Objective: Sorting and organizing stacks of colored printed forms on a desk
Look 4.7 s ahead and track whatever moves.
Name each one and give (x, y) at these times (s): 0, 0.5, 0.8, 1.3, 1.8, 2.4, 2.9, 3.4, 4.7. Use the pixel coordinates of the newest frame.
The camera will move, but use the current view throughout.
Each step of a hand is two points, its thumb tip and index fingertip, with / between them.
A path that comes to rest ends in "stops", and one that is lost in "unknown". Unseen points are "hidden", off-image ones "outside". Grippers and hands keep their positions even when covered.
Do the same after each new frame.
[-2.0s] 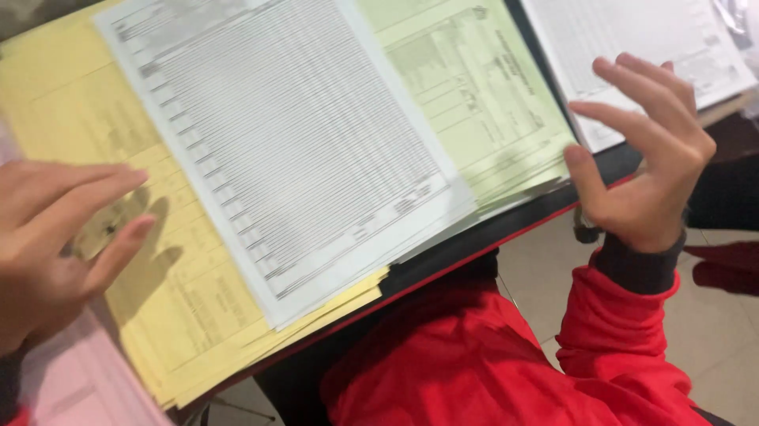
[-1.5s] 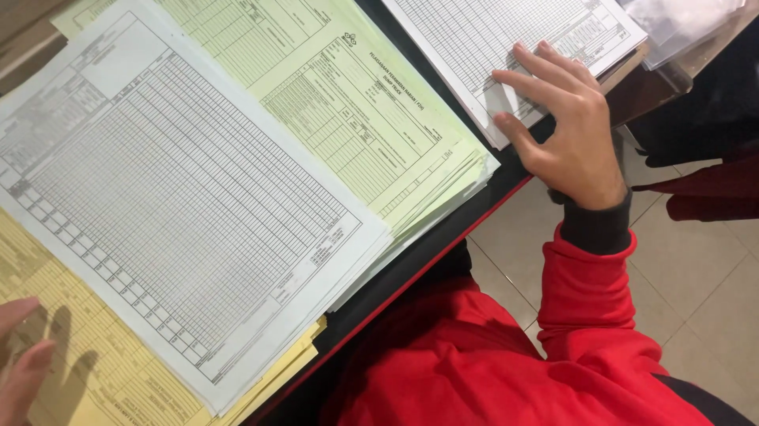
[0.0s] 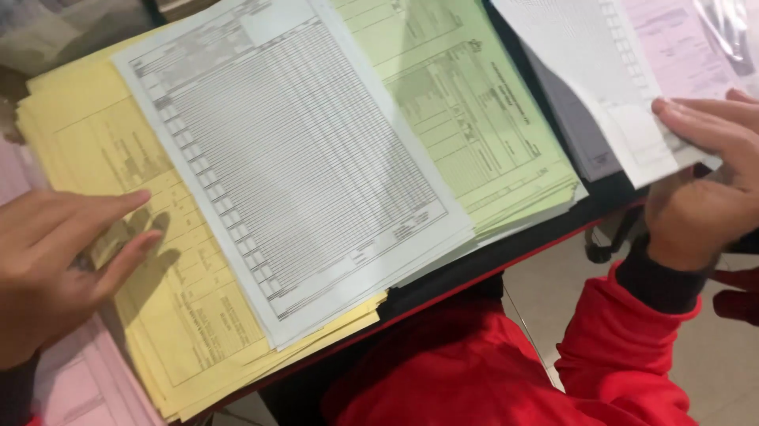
pale blue grid form: (593, 71) (322, 215) (303, 213) (262, 175) (328, 125) (292, 160) (293, 150) (285, 157) (285, 157)
left hand: (156, 238)/(140, 200) (143, 238)/(130, 221) (130, 237)/(125, 244) (154, 294)/(160, 298) (201, 335)/(190, 266) (213, 313)/(205, 227) (214, 310)/(207, 238) (212, 319)/(209, 244) (219, 313)/(212, 256)
right hand: (645, 111)/(664, 116) (470, 238)/(481, 190) (550, 234)/(596, 236) (331, 206)/(305, 243) (378, 192)/(401, 148) (369, 184)/(383, 169) (396, 163)/(386, 156) (456, 138)/(442, 132) outside

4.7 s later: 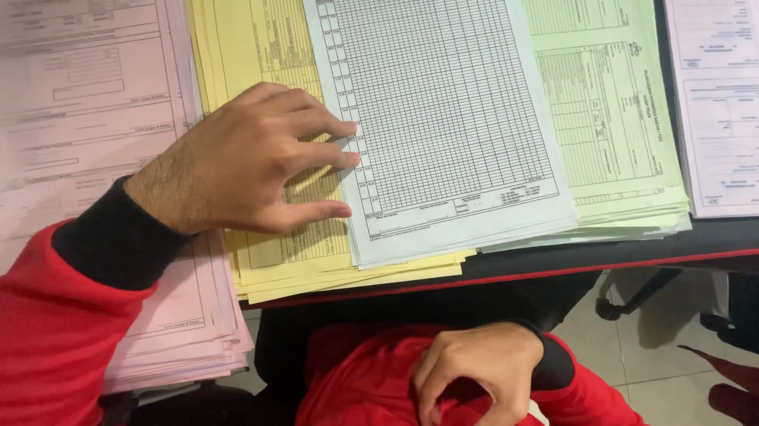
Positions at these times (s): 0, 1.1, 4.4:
pink four-panel form: (721, 89) (721, 89) (56, 212)
left hand: (348, 218)/(354, 165) (345, 220)/(344, 168) outside
right hand: outside (451, 425)/outside (406, 305)/(424, 273)

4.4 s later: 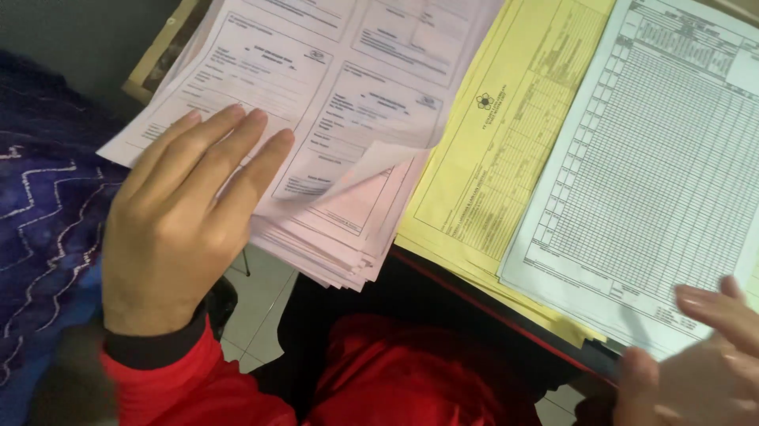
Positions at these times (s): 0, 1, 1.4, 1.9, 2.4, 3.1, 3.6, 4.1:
pink four-panel form: (326, 71) (338, 43) stops
left hand: (252, 152)/(284, 140) outside unknown
right hand: (603, 348)/(693, 343) (316, 263)/(324, 219) (310, 263)/(326, 220) (310, 269)/(326, 224) (314, 268)/(332, 218) (707, 376)/(744, 369) outside outside

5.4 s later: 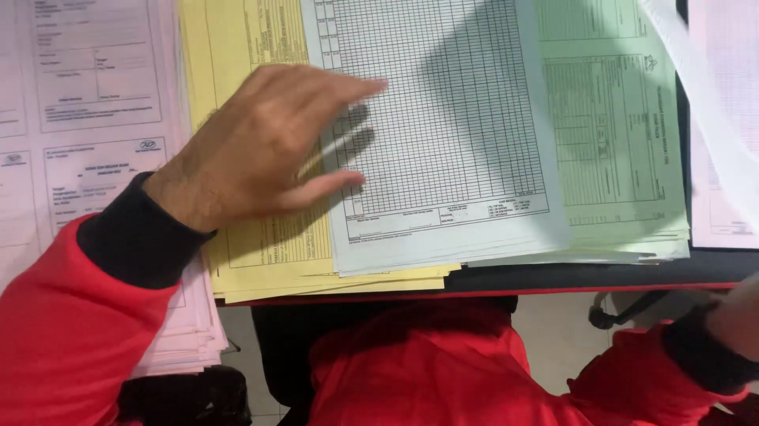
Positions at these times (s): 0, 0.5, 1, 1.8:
pale blue grid form: hidden (474, 192) (418, 100) (428, 108)
left hand: (360, 182)/(375, 87) (357, 128)/(321, 13) (331, 94)/(348, 96) (381, 250)/(404, 129)

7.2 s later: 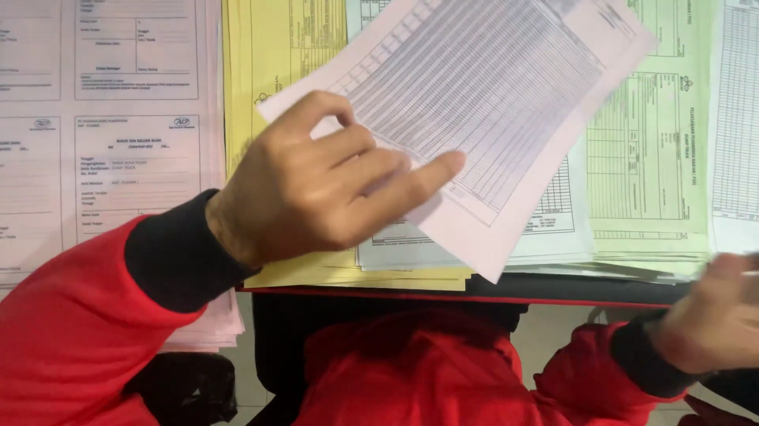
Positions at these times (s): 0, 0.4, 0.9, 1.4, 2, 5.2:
pink grid form: (468, 101) (466, 114) (366, 95) (99, 157) (88, 109) (88, 109)
left hand: (419, 146)/(453, 150) (449, 212)/(471, 212) (221, 115)/(228, 173) outside (19, 354)/outside (397, 182)/(407, 145)

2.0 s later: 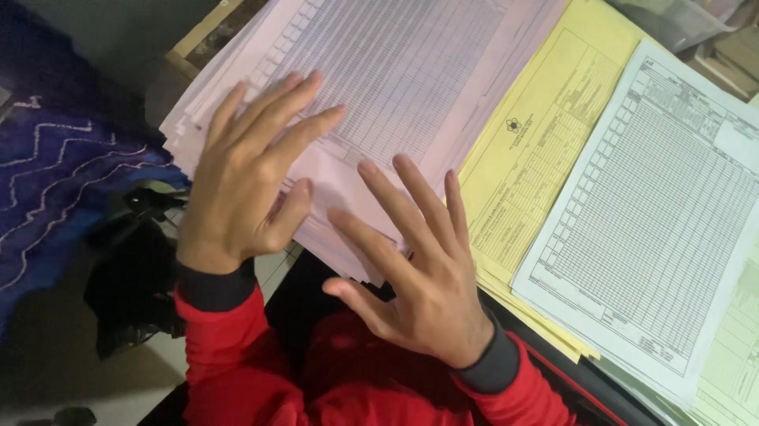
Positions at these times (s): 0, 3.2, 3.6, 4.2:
left hand: (304, 190)/(339, 111) (594, 251)/(623, 231) (641, 224)/outside (712, 196)/(682, 206)

